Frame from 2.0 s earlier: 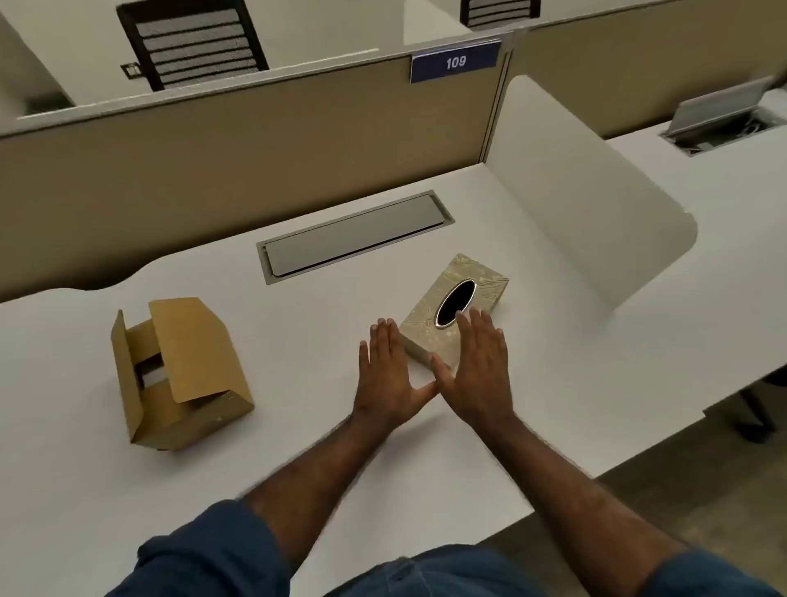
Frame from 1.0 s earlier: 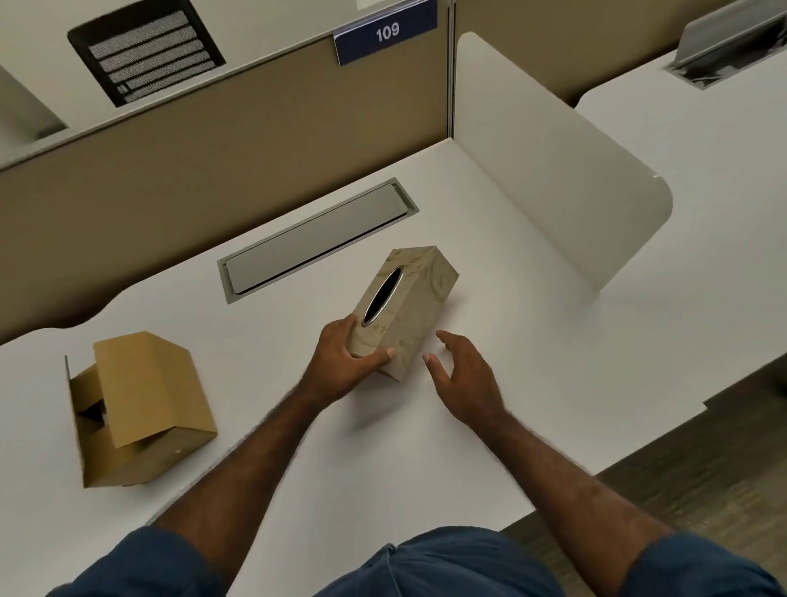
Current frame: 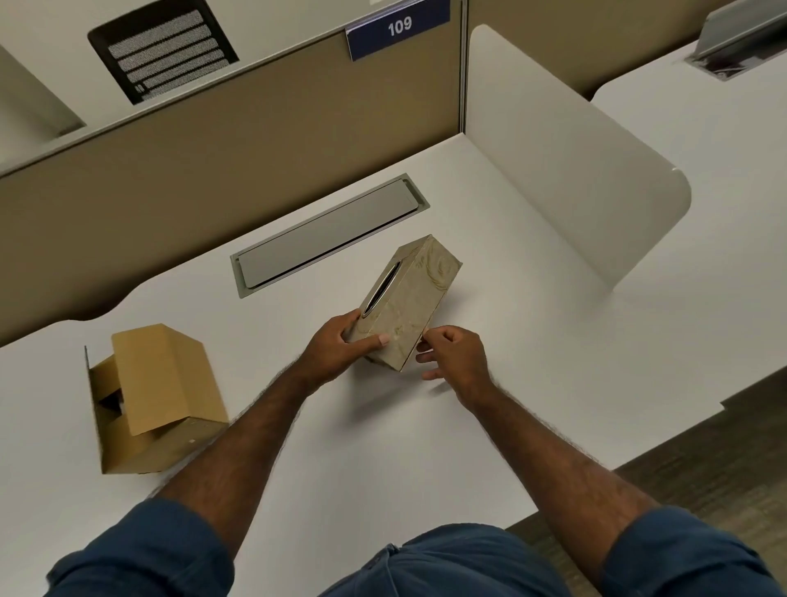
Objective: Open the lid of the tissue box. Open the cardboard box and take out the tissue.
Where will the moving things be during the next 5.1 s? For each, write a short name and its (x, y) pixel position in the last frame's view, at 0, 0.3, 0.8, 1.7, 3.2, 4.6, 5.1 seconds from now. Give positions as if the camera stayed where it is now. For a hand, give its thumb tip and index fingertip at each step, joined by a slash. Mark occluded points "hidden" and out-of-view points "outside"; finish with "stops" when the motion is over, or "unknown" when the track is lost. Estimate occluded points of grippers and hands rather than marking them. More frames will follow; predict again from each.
brown cardboard box: (155, 401) (155, 401) (155, 401) (155, 401) (144, 400) (192, 414) (193, 416)
left hand: (390, 332)/(385, 309) (379, 326)/(377, 307) (341, 307)/(348, 305) (299, 348)/(290, 331) (91, 439)/(66, 418) (102, 447)/(64, 407) (151, 417)/(130, 371)
right hand: (427, 334)/(423, 344) (445, 357)/(440, 367) (439, 357)/(445, 367) (389, 382)/(397, 389) (107, 469)/(119, 437) (167, 464)/(174, 415) (155, 474)/(174, 455)

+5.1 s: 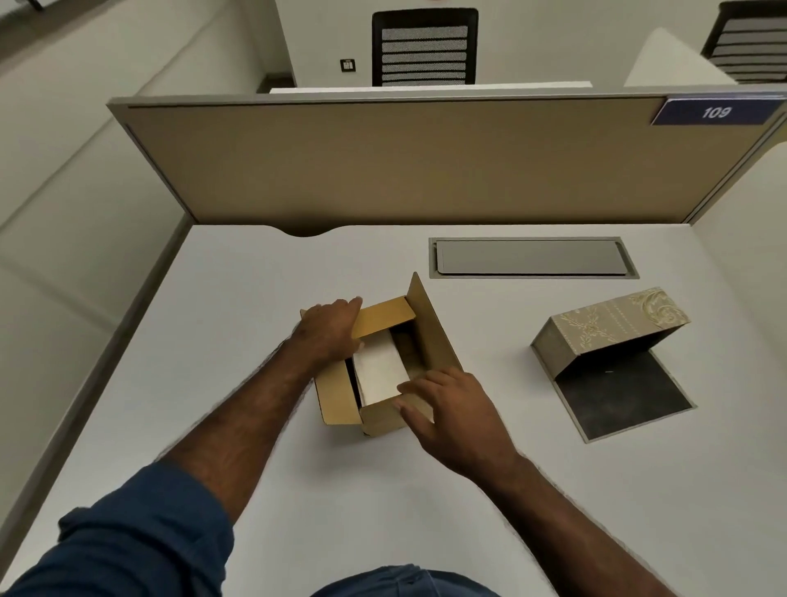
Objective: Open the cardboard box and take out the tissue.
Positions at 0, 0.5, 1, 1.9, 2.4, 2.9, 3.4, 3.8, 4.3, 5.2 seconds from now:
brown cardboard box: (385, 362) (382, 371) (381, 371) (387, 374) (389, 374) (389, 375) (391, 375) (390, 377) (385, 374) (332, 346)
stack of white tissues: (379, 368) (379, 368) (379, 368) (380, 371) (381, 370) (381, 371) (382, 371) (380, 369) (372, 351) (403, 339)
left hand: (363, 346)/(358, 299) (347, 304)/(348, 294) (327, 306)/(329, 301) (334, 322)/(333, 309) (335, 322)/(333, 310) (336, 324)/(333, 311) (336, 323)/(334, 311) (336, 323)/(333, 311) (332, 320)/(329, 307) (347, 284)/(376, 294)
right hand: (399, 401)/(402, 392) (408, 423)/(418, 436) (371, 355)/(397, 336) (365, 367)/(383, 368) (363, 371)/(379, 369) (360, 368)/(379, 367) (358, 362)/(377, 368) (360, 355)/(374, 365) (360, 332)/(369, 335) (408, 310)/(397, 323)

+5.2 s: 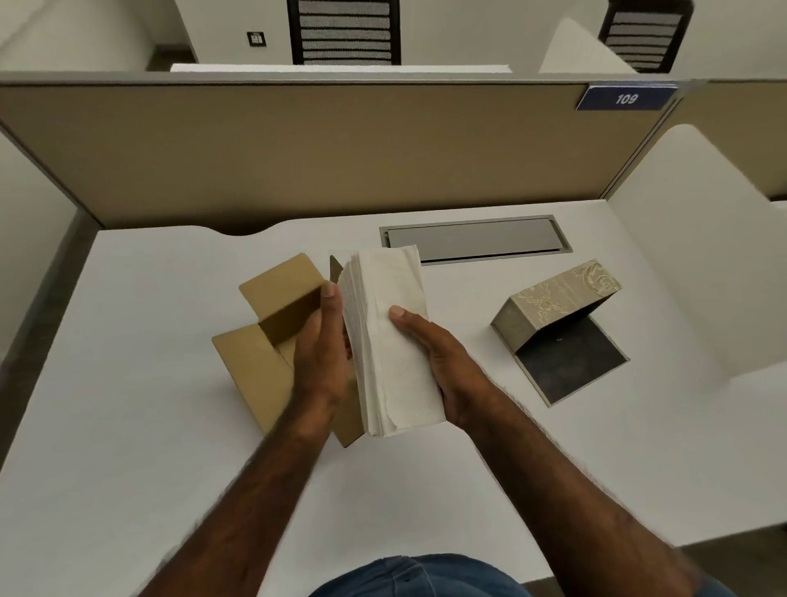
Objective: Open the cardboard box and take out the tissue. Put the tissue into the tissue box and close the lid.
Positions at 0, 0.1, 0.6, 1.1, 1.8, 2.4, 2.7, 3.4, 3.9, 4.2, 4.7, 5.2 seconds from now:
beige patterned tissue box: (558, 324) (558, 324) (558, 324) (558, 324) (558, 324) (558, 324) (558, 324) (558, 324) (567, 306) stops
stack of white tissues: (392, 341) (403, 351) (437, 389) (537, 391) (623, 352) (584, 346) (587, 338) (571, 333) (566, 325) (562, 322) (565, 324) (569, 333)
left hand: (329, 291)/(354, 296) (352, 293)/(350, 293) (440, 333)/(396, 304) (557, 339)/(515, 306) (619, 363)/(571, 359) (568, 355)/(556, 359) (562, 342)/(555, 348) (549, 299)/(525, 275) (565, 311)/(536, 282) stops
right hand: (394, 311)/(377, 323) (401, 320)/(383, 332) (444, 355)/(422, 357) (555, 372)/(532, 356) (638, 344)/(615, 342) (588, 336)/(580, 347) (591, 328)/(589, 342) (582, 321)/(580, 334) (572, 307)/(572, 318) (568, 307)/(568, 315) (572, 307)/(572, 319) (583, 318)/(583, 338)

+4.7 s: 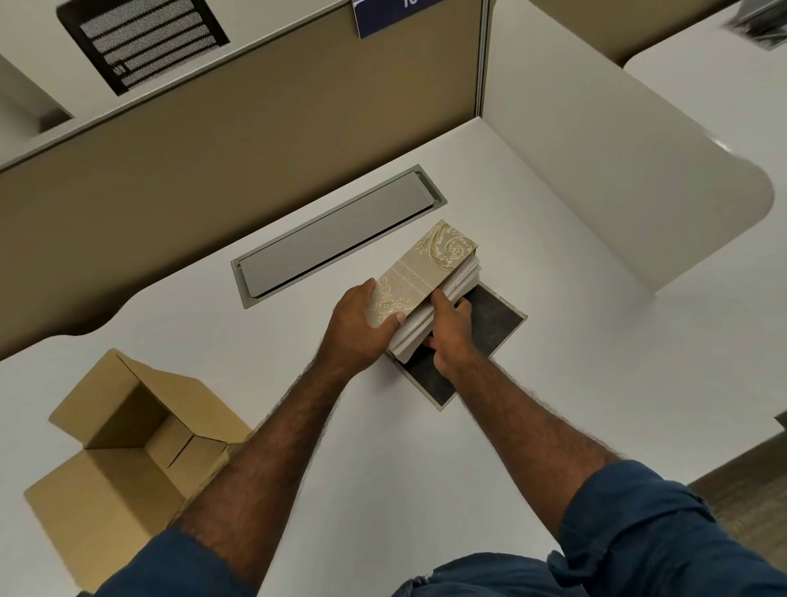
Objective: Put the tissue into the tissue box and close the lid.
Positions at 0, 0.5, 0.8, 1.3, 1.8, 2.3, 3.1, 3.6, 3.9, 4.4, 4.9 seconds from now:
beige patterned tissue box: (427, 287) (425, 286) (429, 286) (446, 302) (446, 302) (426, 285) (418, 294) stops
stack of white tissues: (432, 308) (441, 315) (442, 314) (457, 321) (457, 320) (443, 315) (464, 330) stops
left hand: (402, 312)/(372, 281) (401, 313)/(370, 280) (408, 319)/(377, 284) (434, 351)/(395, 297) (430, 350)/(393, 297) (402, 327)/(369, 285) (437, 358)/(424, 325) (445, 397)/(435, 357) (444, 395)/(435, 359) (449, 407)/(440, 359) (442, 403)/(440, 354)
right hand: (428, 289)/(444, 296) (442, 299)/(467, 310) (440, 301)/(456, 304) (442, 307)/(449, 303) (441, 307)/(449, 300) (438, 305)/(449, 302) (459, 322)/(473, 322) (457, 322)/(475, 324) (458, 322)/(477, 324) (464, 329)/(475, 329) (463, 328)/(477, 328)

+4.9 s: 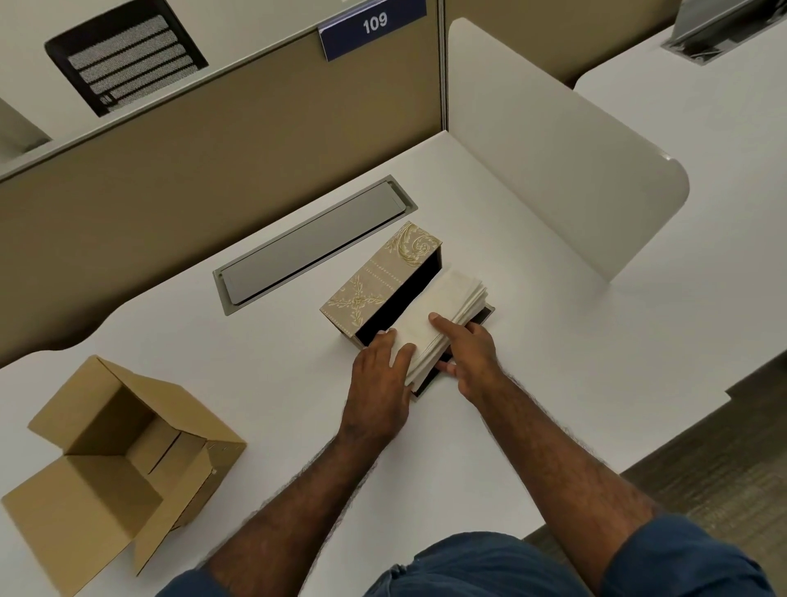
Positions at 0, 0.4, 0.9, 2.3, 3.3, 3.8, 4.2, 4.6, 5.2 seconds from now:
beige patterned tissue box: (389, 291) (389, 291) (395, 289) (418, 308) (395, 290) stops
stack of white tissues: (432, 325) (431, 326) (433, 331) (444, 341) (432, 329) (428, 326) (424, 322) (427, 327) (407, 315)
left hand: (414, 391)/(410, 344) (404, 333)/(389, 310) (361, 311)/(330, 292) (391, 348)/(371, 319) (347, 299)/(344, 297) stops
right hand: (431, 318)/(446, 320) (433, 317)/(447, 322) (441, 326)/(448, 331) (453, 331)/(460, 330) (432, 321)/(444, 329) (423, 313)/(440, 321) (421, 311)/(436, 320) (421, 318)/(433, 320) (409, 303)/(418, 305)

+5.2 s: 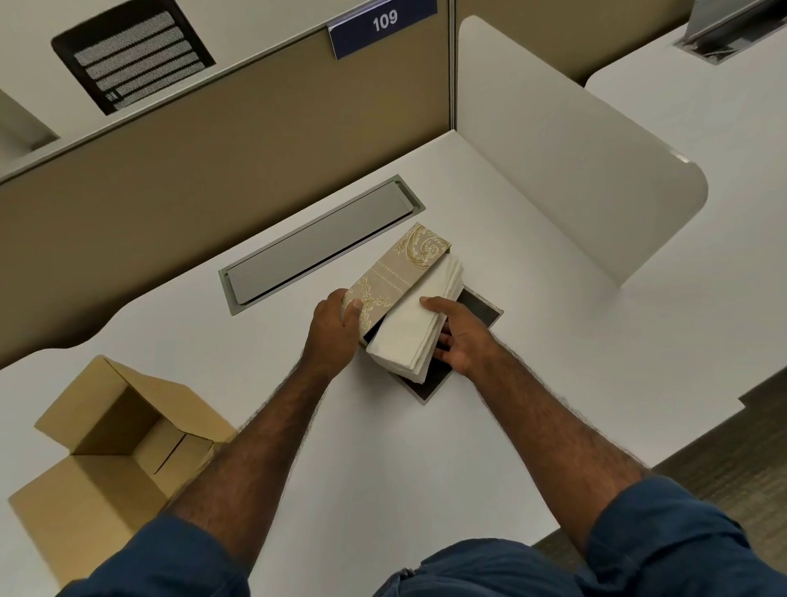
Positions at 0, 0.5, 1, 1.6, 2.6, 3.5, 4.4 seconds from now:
beige patterned tissue box: (402, 287) (403, 287) (404, 287) (404, 287) (419, 304) (431, 321) (431, 316)
left hand: (355, 300)/(351, 300) (353, 302)/(351, 300) (354, 302)/(349, 297) (356, 302)/(349, 295) (379, 319)/(365, 303) (421, 375)/(411, 352) (416, 375)/(401, 329)
right hand: (417, 306)/(426, 308) (418, 303)/(426, 304) (413, 298)/(421, 303) (406, 294)/(413, 295) (428, 307)/(431, 307) (480, 350)/(476, 342) (463, 353)/(462, 340)

